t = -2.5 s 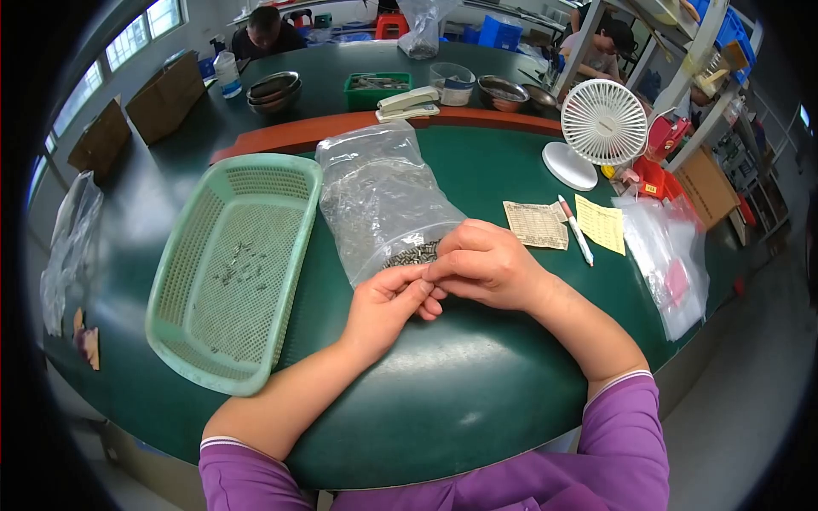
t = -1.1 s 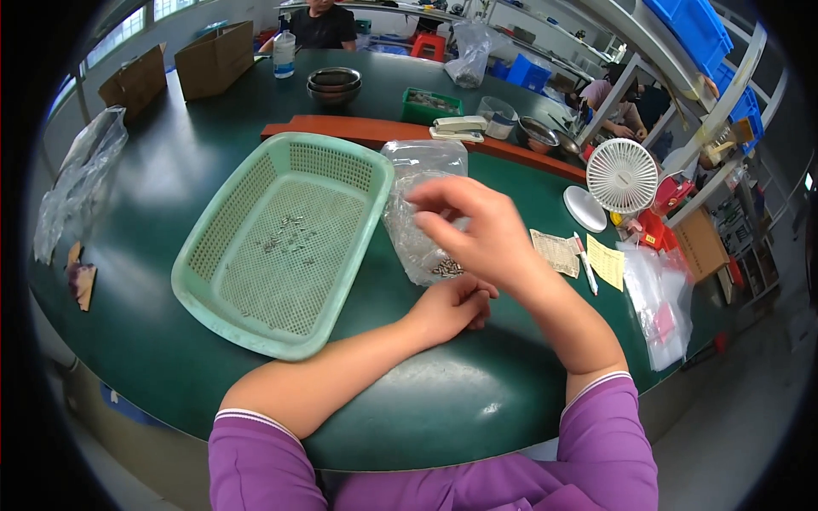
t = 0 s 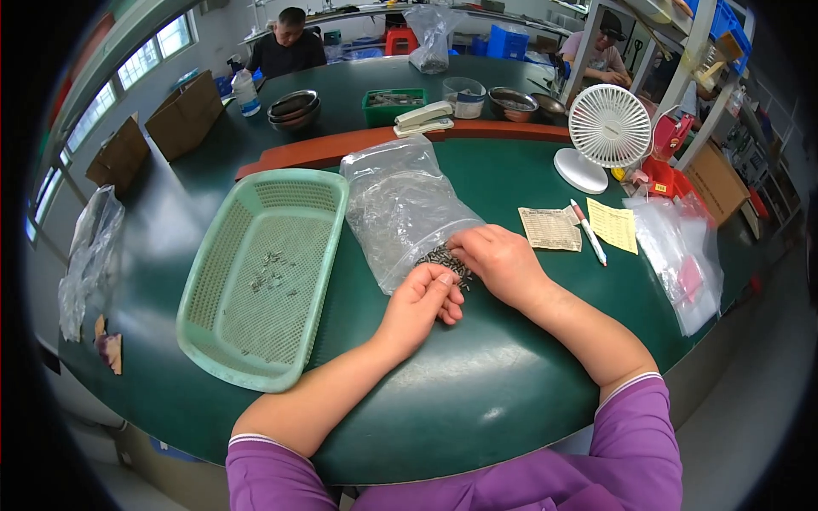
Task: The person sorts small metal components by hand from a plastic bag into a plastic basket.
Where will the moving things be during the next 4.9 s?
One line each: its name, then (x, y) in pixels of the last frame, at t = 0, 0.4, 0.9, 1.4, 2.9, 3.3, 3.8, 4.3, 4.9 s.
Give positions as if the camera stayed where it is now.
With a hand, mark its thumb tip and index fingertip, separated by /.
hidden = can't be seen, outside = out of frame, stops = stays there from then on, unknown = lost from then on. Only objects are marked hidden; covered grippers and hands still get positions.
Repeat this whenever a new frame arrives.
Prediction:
small metal component: hidden (453, 278) (448, 282) (451, 288) (444, 294) (437, 294) (457, 299) (459, 301) (439, 295)
left hand: (447, 276)/(456, 282) (449, 280)/(451, 281) (447, 283)/(452, 278) (448, 287)/(448, 284) (444, 294)/(448, 295) (436, 294)/(441, 294) (457, 301)/(460, 299) (459, 302)/(462, 300) (441, 297)/(446, 296)
right hand: (462, 255)/(462, 248) (467, 281)/(462, 269) (459, 284)/(451, 273) (460, 294)/(443, 279) (567, 358)/(573, 347) (608, 358)/(615, 351) (566, 393)/(584, 391) (562, 441)/(588, 448) (627, 416)/(644, 421)

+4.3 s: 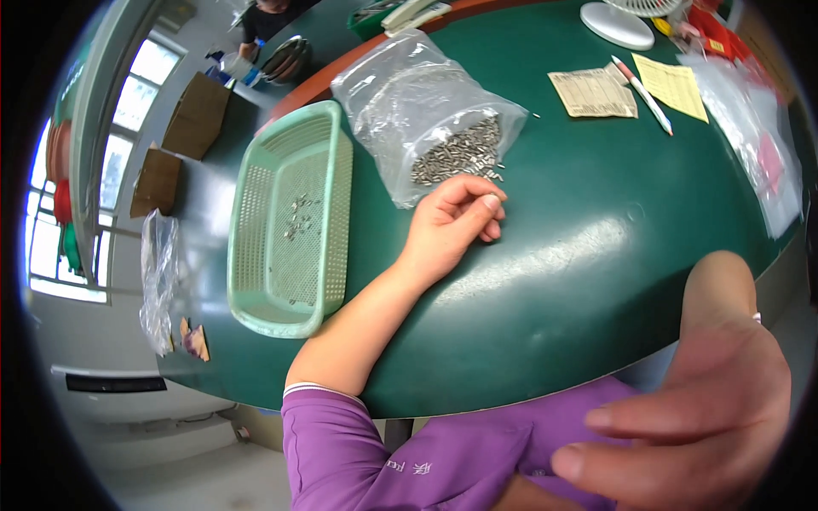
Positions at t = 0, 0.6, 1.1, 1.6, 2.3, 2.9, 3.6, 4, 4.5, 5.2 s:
small metal component: (496, 197) (470, 194) (506, 201) (518, 187) (506, 186) (532, 229) (565, 187) (567, 184) (350, 193) hidden
left hand: (496, 198)/(501, 195) (473, 196)/(481, 194) (499, 206)/(503, 199) (514, 194)/(521, 192) (500, 187)/(513, 188) (528, 228)/(537, 232) (520, 224)/(536, 219) (523, 225)/(539, 221) (531, 213)/(540, 217) (521, 224)/(534, 227)
right hand: (487, 486)/outside (685, 393)/(705, 411) (642, 454)/(673, 482) unknown

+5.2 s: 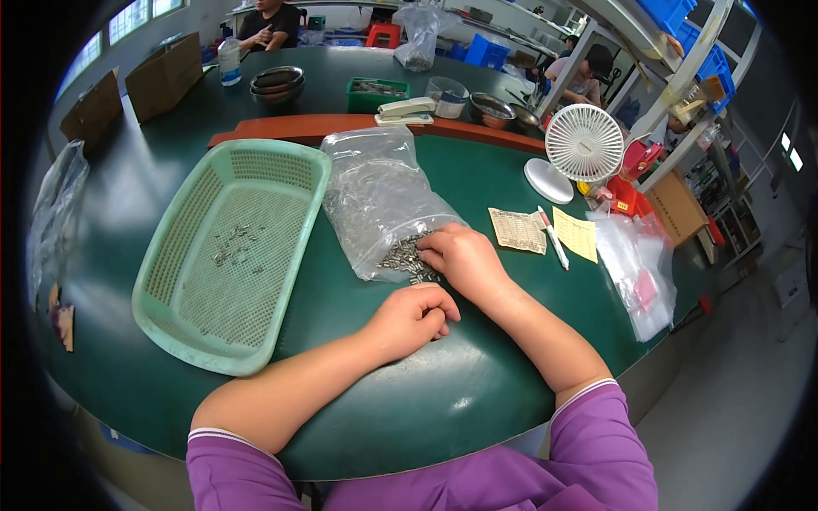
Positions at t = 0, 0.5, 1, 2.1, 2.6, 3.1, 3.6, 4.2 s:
small metal component: hidden (424, 247) (429, 267) (433, 266) (434, 275) (455, 236) (476, 216) hidden
left hand: (442, 317)/(453, 321) (417, 272)/(422, 266) (425, 269)/(429, 269) (421, 267)/(428, 270) (426, 277)/(430, 271) (425, 270)/(442, 268) (428, 286)/(447, 292) (440, 285)/(456, 290)
right hand: (429, 257)/(428, 245) (435, 251)/(433, 243) (440, 273)/(421, 251) (443, 270)/(430, 239) (445, 283)/(438, 264) (457, 234)/(455, 233) (487, 201)/(472, 219) (320, 198)/(314, 178)

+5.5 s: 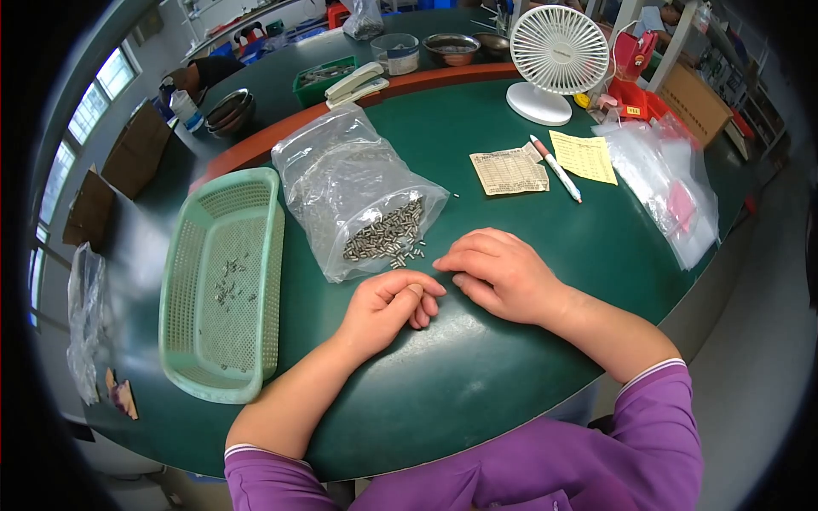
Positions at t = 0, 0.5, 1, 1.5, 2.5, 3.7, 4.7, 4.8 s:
left hand: (417, 286)/(437, 293) (412, 290)/(430, 304) (411, 292)/(420, 313) (416, 286)/(405, 330) (443, 292)/(455, 285) (422, 285)/(429, 287) (418, 283)/(420, 282) (416, 283)/(425, 280)
right hand: (463, 281)/(448, 266) (463, 283)/(448, 269) (464, 282)/(449, 268) (464, 264)/(450, 248) (400, 227)/(397, 218) (448, 295)/(424, 280) (447, 283)/(432, 256) (443, 284)/(431, 266)

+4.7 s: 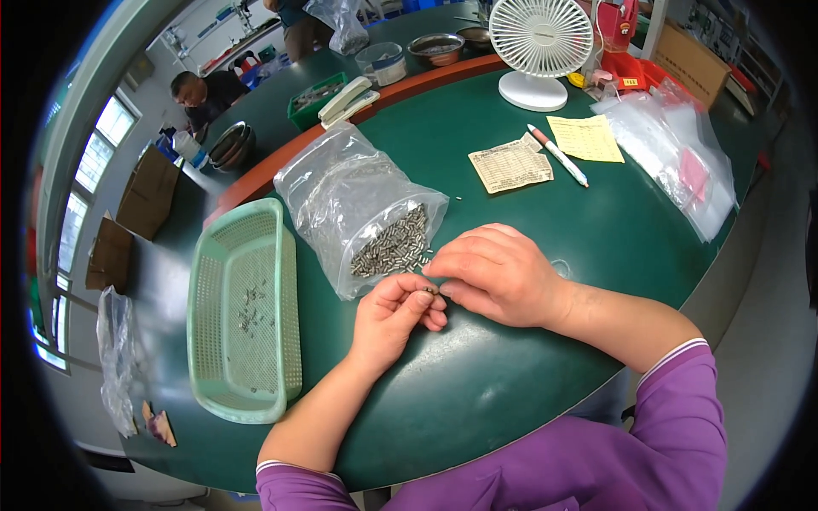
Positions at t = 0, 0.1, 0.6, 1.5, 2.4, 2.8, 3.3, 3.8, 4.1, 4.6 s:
small metal component: (431, 290) (431, 290) (435, 278) (450, 256) hidden hidden hidden hidden hidden hidden
left hand: (427, 292)/(430, 290) (426, 291)/(434, 287) (424, 290)/(436, 282) (441, 287)/(454, 278) (463, 298)/(477, 294) (454, 299)/(467, 295) (448, 300)/(461, 294) (401, 265)/(414, 254) (407, 270)/(415, 263) (406, 268)/(417, 269)
right hand: (454, 289)/(433, 265) (451, 291)/(434, 275) (448, 280)/(444, 271) (451, 250)/(445, 256) (437, 247)/(426, 227) (427, 245)/(422, 233) (425, 253)/(425, 245) (409, 258)/(401, 253) (417, 270)/(405, 263) (417, 275)/(399, 261)

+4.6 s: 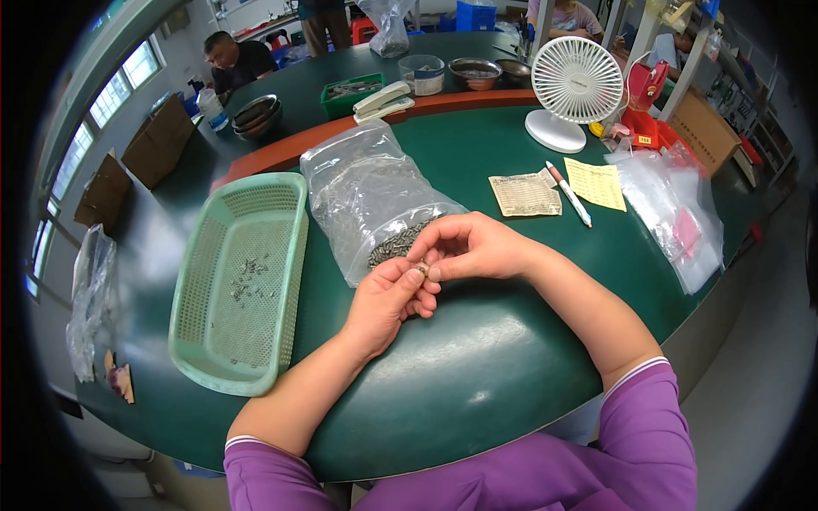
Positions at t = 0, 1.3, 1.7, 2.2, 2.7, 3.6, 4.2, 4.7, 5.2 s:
small metal component: (424, 270) (430, 225) (445, 214) (430, 230) hidden hidden hidden hidden hidden
small metal component: hidden hidden hidden hidden hidden hidden (391, 271) (408, 300) (417, 314)
left hand: (419, 268)/(427, 271) (424, 280)/(441, 277) (434, 290)/(446, 283) (445, 289)/(458, 283) (436, 299)/(443, 293) (390, 281)/(398, 272) (386, 278)/(389, 273) (408, 302)/(408, 295) (413, 316)/(421, 310)
right hand: (431, 275)/(415, 260) (434, 221)/(428, 226) (451, 199)/(442, 215) (435, 229)/(425, 231) (267, 229)/(255, 209) (401, 255)/(398, 250) (411, 274)/(402, 265) (431, 303)/(418, 294) (431, 317)/(421, 302)

